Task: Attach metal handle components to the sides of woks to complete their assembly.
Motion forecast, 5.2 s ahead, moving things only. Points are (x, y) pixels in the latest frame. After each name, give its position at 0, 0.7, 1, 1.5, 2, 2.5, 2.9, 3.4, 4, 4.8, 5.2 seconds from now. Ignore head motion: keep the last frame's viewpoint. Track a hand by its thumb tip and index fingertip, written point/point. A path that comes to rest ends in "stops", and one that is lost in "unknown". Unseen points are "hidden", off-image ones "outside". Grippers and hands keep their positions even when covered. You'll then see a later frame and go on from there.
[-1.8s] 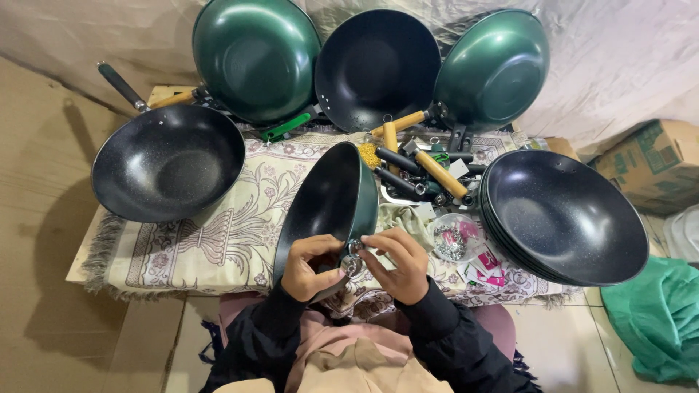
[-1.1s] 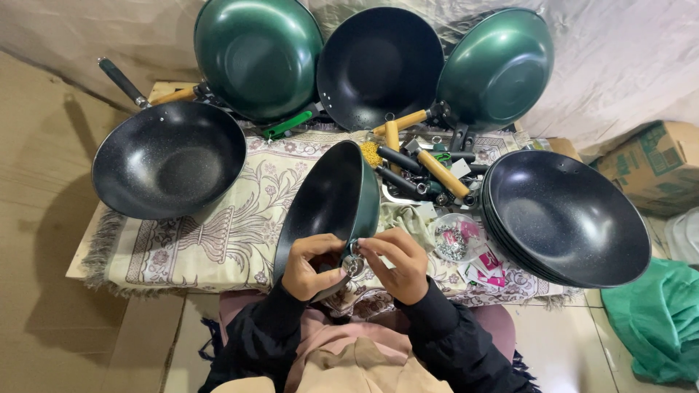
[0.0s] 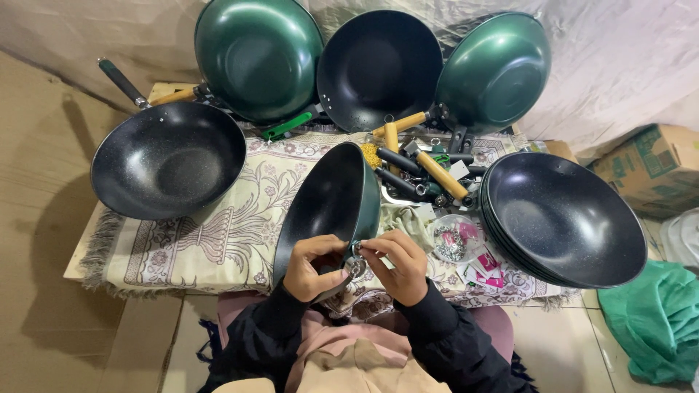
metal handle bracket: (355, 262) (357, 261) (354, 261) (355, 261) (356, 261) (358, 260) (358, 259) (358, 260) (365, 259) (416, 238) (419, 239)
left hand: (352, 270)/(353, 255) (353, 271)/(354, 243) (350, 272)/(352, 241) (352, 273)/(351, 245) (352, 274)/(353, 245) (354, 270)/(353, 242) (352, 271)/(351, 236) (354, 274)/(353, 236) (357, 272)/(356, 238) (391, 252)/(401, 229) (406, 266)/(407, 237)
right hand: (364, 246)/(362, 242) (364, 244)/(360, 240) (367, 244)/(359, 244) (362, 244)/(359, 242) (366, 245)/(358, 243) (366, 243)/(362, 239) (367, 243)/(364, 239) (368, 244)/(362, 241) (374, 242)/(373, 240) (385, 252)/(406, 228) (400, 255)/(401, 243)

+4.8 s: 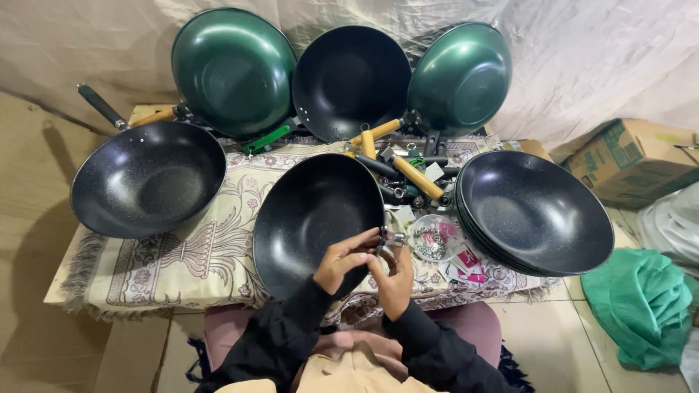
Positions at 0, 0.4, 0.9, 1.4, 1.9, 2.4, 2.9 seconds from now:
black wok with green exterior: (318, 227) (316, 233) (314, 233) (314, 234) (302, 243) (293, 257) (290, 239)
metal handle bracket: (394, 238) (401, 241) (400, 239) (400, 235) (380, 209) (332, 178) (287, 159)
left hand: (370, 253)/(379, 230) (388, 268)/(389, 239) (379, 276)/(384, 246) (368, 238)/(391, 210) (357, 216)/(367, 194) (306, 195)/(302, 181) (270, 185)/(264, 178)
right hand: (365, 254)/(384, 229) (385, 258)/(385, 247) (382, 257)/(381, 247) (372, 256)/(385, 234) (371, 248)/(385, 221) (360, 229)/(366, 210) (357, 218)/(359, 192)

